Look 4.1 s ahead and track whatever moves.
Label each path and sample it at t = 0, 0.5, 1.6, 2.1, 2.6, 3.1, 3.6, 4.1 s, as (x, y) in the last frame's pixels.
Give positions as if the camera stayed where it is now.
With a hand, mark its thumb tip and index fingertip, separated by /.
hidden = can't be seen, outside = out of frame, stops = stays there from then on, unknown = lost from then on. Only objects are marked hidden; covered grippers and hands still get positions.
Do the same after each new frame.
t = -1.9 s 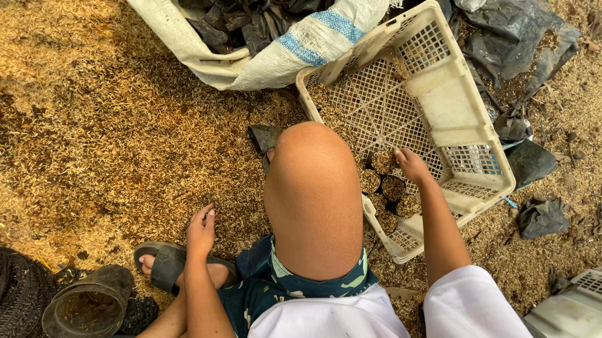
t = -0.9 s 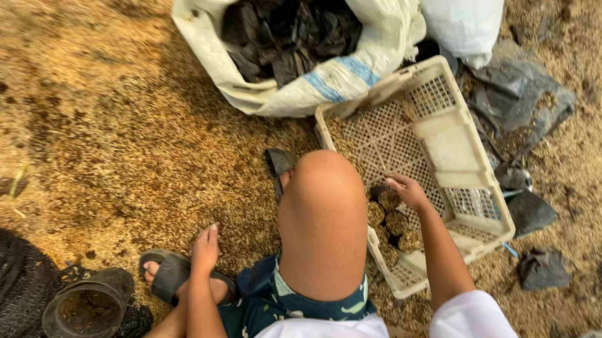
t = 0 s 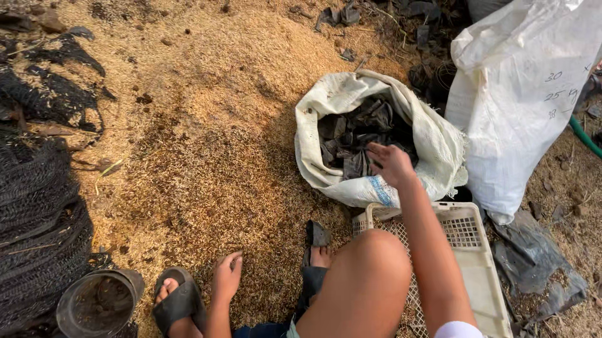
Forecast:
small black plastic planting bag: hidden hidden (210, 248) (208, 251) (224, 251) (250, 245) (255, 244) (259, 244)
left hand: (241, 258)/(240, 252) (255, 253)/(255, 246) (211, 253)/(214, 253) (201, 255)/(204, 248) (216, 248)/(221, 242) (241, 254)/(244, 232) (249, 256)/(247, 245) (252, 247)/(249, 239)
right hand: (384, 148)/(373, 143) (330, 209)/(330, 211) (245, 275)/(241, 267) (248, 203)/(248, 194) (256, 255)/(250, 219) (269, 241)/(275, 225) (260, 232)/(262, 222) (267, 241)/(271, 234)

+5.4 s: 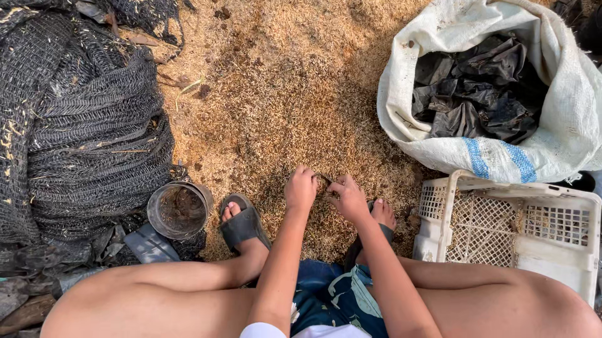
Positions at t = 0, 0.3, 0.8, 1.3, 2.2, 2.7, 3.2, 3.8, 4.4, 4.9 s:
small black plastic planting bag: (323, 185) (315, 185) (293, 191) (294, 186) (314, 201) (308, 206) stops
left hand: (314, 179)/(313, 175) (304, 189)/(307, 188) (285, 201)/(285, 182) (284, 197)/(285, 179) (309, 208)/(308, 191) (298, 205)/(295, 187) (298, 206)/(296, 190) (299, 207)/(302, 191) (301, 208)/(305, 191) (307, 201)/(304, 189)
right hand: (331, 200)/(332, 189) (325, 193)/(324, 188) (314, 202)/(328, 192) (321, 229)/(311, 211) (317, 192)/(324, 183) (327, 206)/(328, 203) (376, 190)/(375, 182) (310, 203)/(310, 189) (314, 221)/(303, 203) (334, 214)/(346, 204)

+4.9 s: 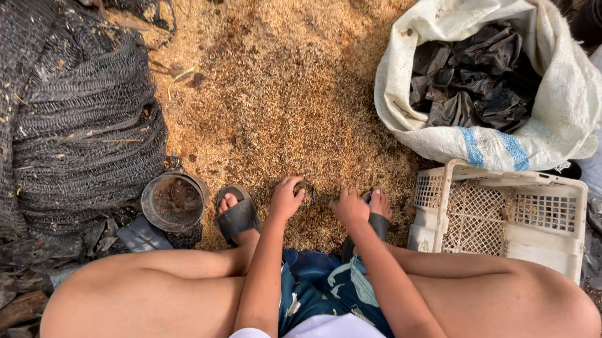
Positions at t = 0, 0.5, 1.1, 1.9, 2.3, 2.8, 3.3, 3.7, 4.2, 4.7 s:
left hand: (304, 188)/(301, 176) (302, 185)/(301, 181) (309, 189)/(309, 187) (298, 184)/(299, 181) (295, 185)/(290, 179) (296, 185)/(293, 185) (295, 191)/(287, 204) (296, 198)/(292, 204) (294, 197)/(294, 212) (306, 205)/(311, 216)
right hand: (330, 201)/(342, 192) (338, 206)/(340, 200) (333, 204)/(336, 193) (311, 186)/(309, 183) (317, 194)/(308, 183) (312, 209)/(302, 190) (319, 209)/(303, 195) (309, 213)/(298, 199) (309, 194)/(300, 191) (307, 201)/(308, 198)

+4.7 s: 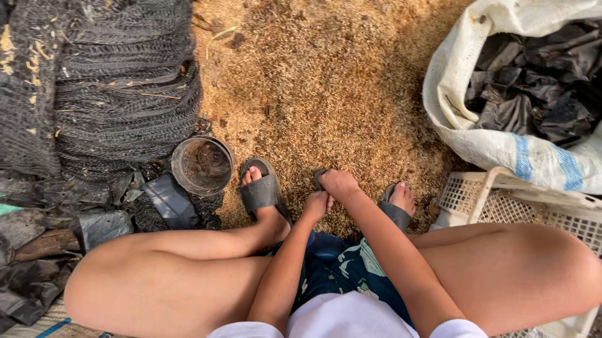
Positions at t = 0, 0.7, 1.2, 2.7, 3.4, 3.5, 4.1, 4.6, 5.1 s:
small black plastic planting bag: (322, 181) (329, 177) (328, 180) (333, 181) (335, 178) (338, 181) (334, 181) (335, 184) (335, 186)
left hand: (328, 191)/(332, 202) (326, 171)/(318, 169) (324, 175)/(320, 162) (324, 164)/(325, 166) (340, 170)/(343, 166) (340, 169)/(342, 166) (335, 171)/(339, 168) (335, 177)/(337, 174) (331, 177)/(329, 175)
right hand: (331, 187)/(332, 184) (333, 177)/(338, 170) (334, 196)/(340, 179) (332, 194)/(347, 182) (326, 202)/(336, 175) (330, 201)/(336, 175) (332, 200)/(332, 181) (356, 172)/(376, 148) (351, 187)/(358, 163)

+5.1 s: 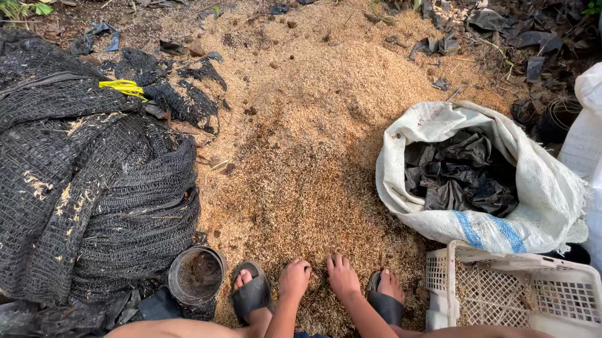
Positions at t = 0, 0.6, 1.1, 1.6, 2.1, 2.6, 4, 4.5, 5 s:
left hand: (309, 268)/(307, 267) (307, 266)/(307, 263) (304, 278)/(302, 274) (304, 278)/(294, 280) (303, 279)/(295, 281) (304, 279)/(296, 282) (299, 273)/(287, 281) (298, 274)/(289, 283) (303, 269)/(297, 260)
right hand: (330, 276)/(330, 251) (338, 276)/(336, 270) (311, 286)/(310, 273) (322, 290)/(311, 277) (309, 287)/(309, 277) (310, 286)/(310, 276) (334, 275)/(334, 270) (335, 265)/(332, 259) (328, 281)/(343, 264)

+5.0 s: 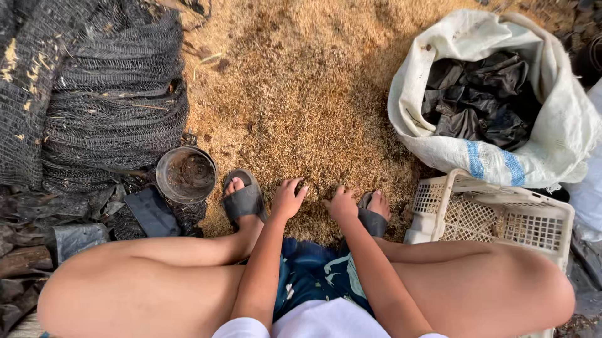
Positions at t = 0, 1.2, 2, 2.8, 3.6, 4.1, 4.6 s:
small black plastic planting bag: (307, 192) (316, 196) (309, 198) (317, 194) (310, 194) (324, 192) (320, 187)
left hand: (306, 189)/(300, 180) (313, 193)/(308, 184) (300, 190)/(292, 195) (306, 189)/(304, 186) (295, 181)/(298, 182) (312, 189)/(307, 180) (311, 185)/(309, 180)
right hand: (326, 203)/(344, 191) (327, 191)/(327, 186) (316, 189)/(316, 182) (331, 186)/(333, 183) (351, 190)/(346, 186) (367, 151)/(376, 137) (331, 187)/(332, 179)

